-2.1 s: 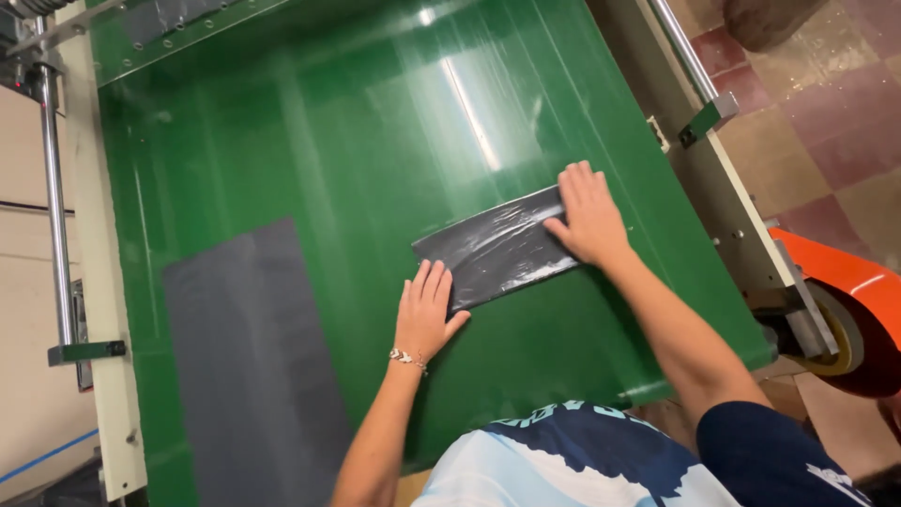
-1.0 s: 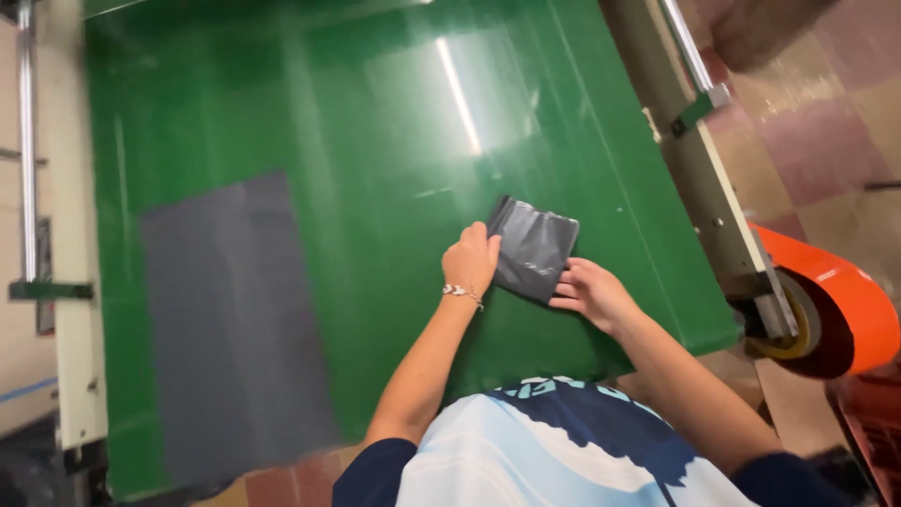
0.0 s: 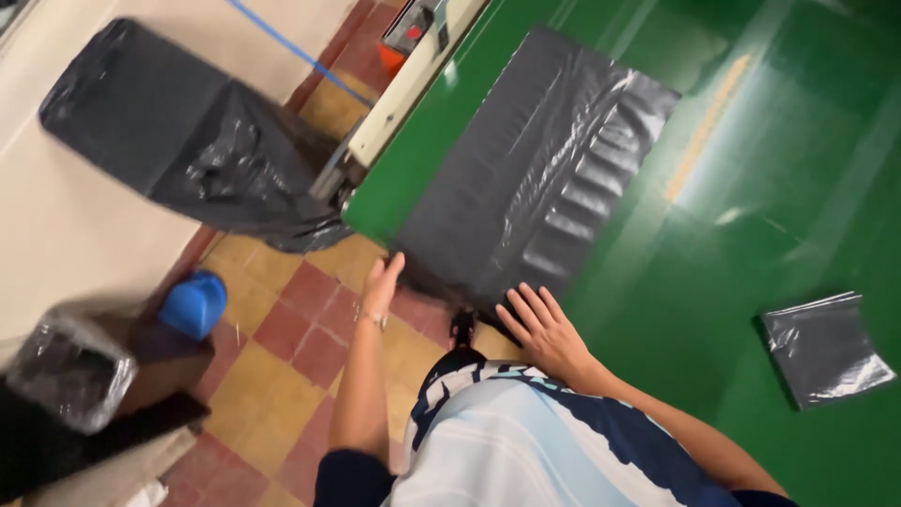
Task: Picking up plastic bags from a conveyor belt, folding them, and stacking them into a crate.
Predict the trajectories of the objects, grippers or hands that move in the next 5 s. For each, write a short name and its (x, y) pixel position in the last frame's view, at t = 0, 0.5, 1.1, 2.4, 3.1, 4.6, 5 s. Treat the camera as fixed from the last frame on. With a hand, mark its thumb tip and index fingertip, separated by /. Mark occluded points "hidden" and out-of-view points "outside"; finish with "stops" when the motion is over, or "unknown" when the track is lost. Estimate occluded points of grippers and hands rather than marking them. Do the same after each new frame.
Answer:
black plastic bag: (535, 176) (553, 150) (571, 151) (542, 163) (552, 176) (827, 335) (817, 340)
left hand: (401, 252)/(389, 255) (459, 100)/(483, 116) (538, 94)/(538, 61) (493, 128)/(486, 90) (486, 199)/(476, 194) (838, 307)/(810, 293) (832, 314)/(812, 297)
right hand: (524, 338)/(498, 309) (578, 242)/(578, 232) (661, 115)/(675, 117) (595, 217)/(593, 201) (507, 229)/(509, 189) (856, 373)/outside (846, 375)/(899, 380)

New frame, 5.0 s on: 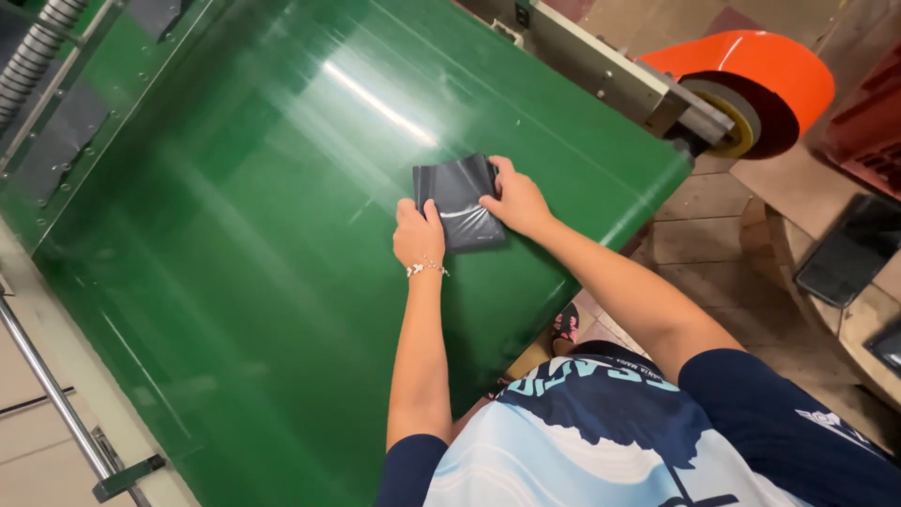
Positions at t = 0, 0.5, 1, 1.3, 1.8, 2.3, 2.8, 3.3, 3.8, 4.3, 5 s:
black plastic bag: (459, 203) (485, 231) (588, 422) (698, 415) outside outside outside outside outside outside hidden
black plastic bag: hidden hidden hidden hidden hidden hidden hidden (318, 127) (318, 127) (439, 268) (398, 163)
left hand: (429, 201)/(415, 210) (470, 237)/(458, 228) (582, 398)/(573, 376) (660, 409)/(652, 373) (858, 383)/(852, 372) (888, 331)/(880, 324) (880, 376)/(864, 370) (690, 428)/(687, 425) (557, 445)/(544, 432) (504, 372)/(505, 362) (321, 181)/(318, 181)
right hand: (481, 201)/(490, 161) (496, 234)/(478, 164) (606, 405)/(599, 388) (753, 426)/(756, 410) outside outside outside (859, 360)/(874, 338) (611, 340)/(612, 318) (591, 252)/(628, 226) (480, 81)/(479, 79)

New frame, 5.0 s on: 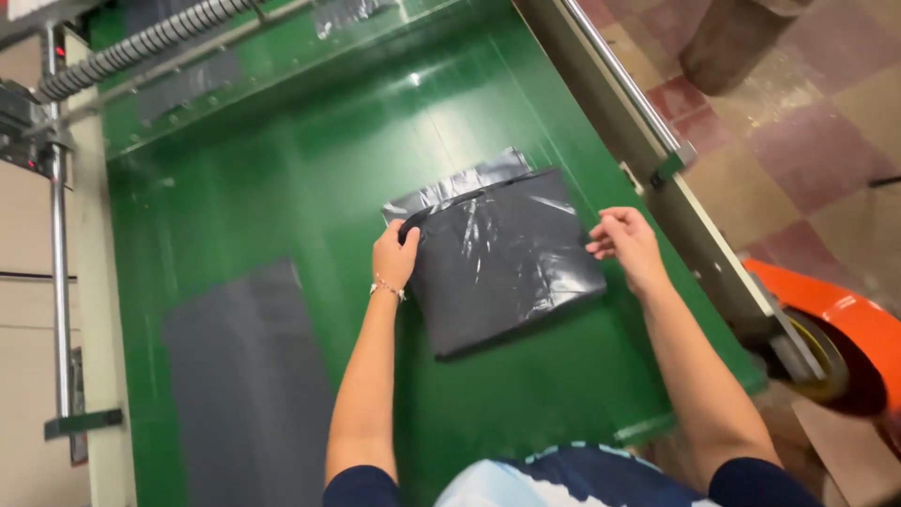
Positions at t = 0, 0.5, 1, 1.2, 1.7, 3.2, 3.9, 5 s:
black plastic bag: (500, 256) (487, 239) (482, 235) (478, 252) (493, 254) (523, 281) (505, 287) (505, 287)
black plastic bag: (253, 387) (253, 387) (253, 387) (253, 387) (253, 387) (253, 387) (280, 396) (310, 312)
left hand: (416, 231)/(412, 229) (399, 199)/(395, 203) (436, 220)/(468, 222) (397, 242)/(443, 237) (438, 273)/(420, 257) (486, 279)/(472, 284) outside (188, 337)/(169, 324)
right hand: (606, 220)/(603, 215) (501, 173)/(505, 144) (499, 180)/(495, 165) (538, 237)/(531, 227) (522, 271)/(516, 245) (554, 298)/(544, 289) outside (282, 275)/(287, 273)

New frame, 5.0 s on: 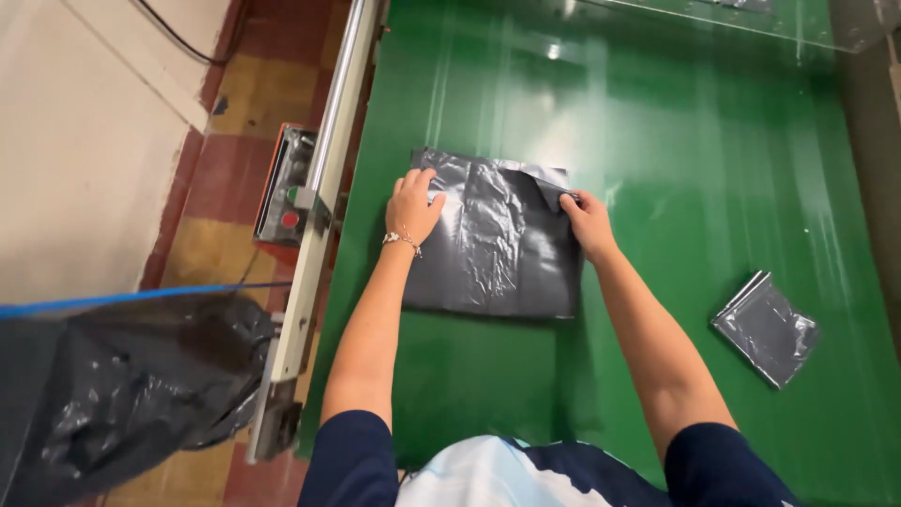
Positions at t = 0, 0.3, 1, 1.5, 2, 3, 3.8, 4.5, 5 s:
black plastic bag: (493, 235) (490, 240) (482, 235) (468, 269) (471, 268) (505, 299) (745, 320) (734, 322) outside
left hand: (442, 200)/(434, 177) (439, 197)/(430, 171) (460, 208)/(459, 205) (397, 236)/(384, 227) (419, 303)/(414, 301) (505, 285)/(485, 274) (774, 308)/(746, 299) (746, 303)/(735, 285) outside
right hand: (563, 197)/(559, 197) (557, 175)/(569, 168) (537, 177)/(545, 176) (538, 312)/(535, 301) (533, 323)/(532, 311) (525, 325)/(521, 320) (798, 345)/(809, 343) (797, 347)/(821, 341) outside

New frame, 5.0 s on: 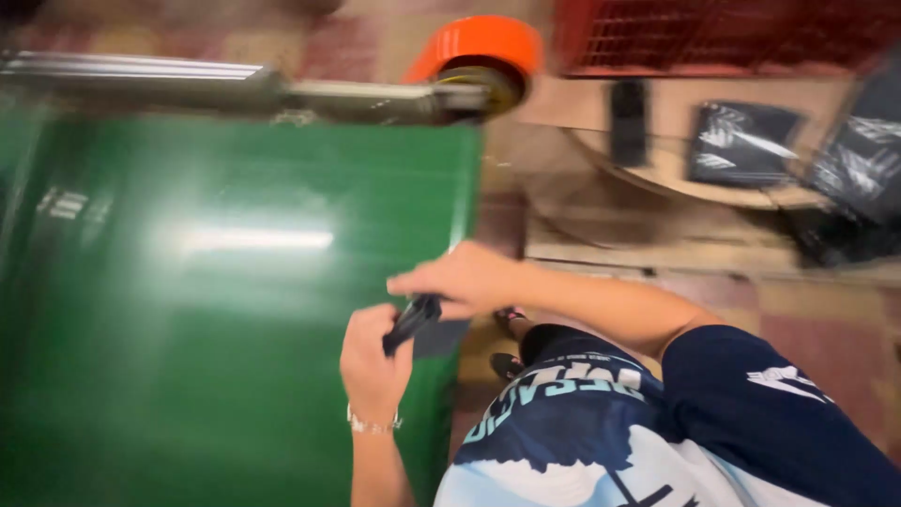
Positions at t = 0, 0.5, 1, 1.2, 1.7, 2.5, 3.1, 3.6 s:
black plastic bag: (427, 327) (617, 261) (759, 145) (754, 137) (754, 131) (754, 131) hidden hidden
stack of folded black bags: (743, 144) (743, 144) (743, 144) (743, 144) (743, 144) (743, 144) (746, 147) (774, 155)
left hand: (404, 323)/(395, 319) (590, 260)/(566, 244) (720, 145)/(703, 143) (718, 136)/(697, 128) (781, 129)/(764, 84) (773, 131)/(753, 90) (746, 124)/(706, 126) (764, 126)/(742, 121)
right hand: (427, 313)/(393, 286) (645, 242)/(647, 237) (825, 114)/(816, 116) (808, 107)/(798, 115) (790, 109)/(789, 117) (759, 130)/(777, 136) (783, 131)/(794, 134) (795, 139)/(790, 117)

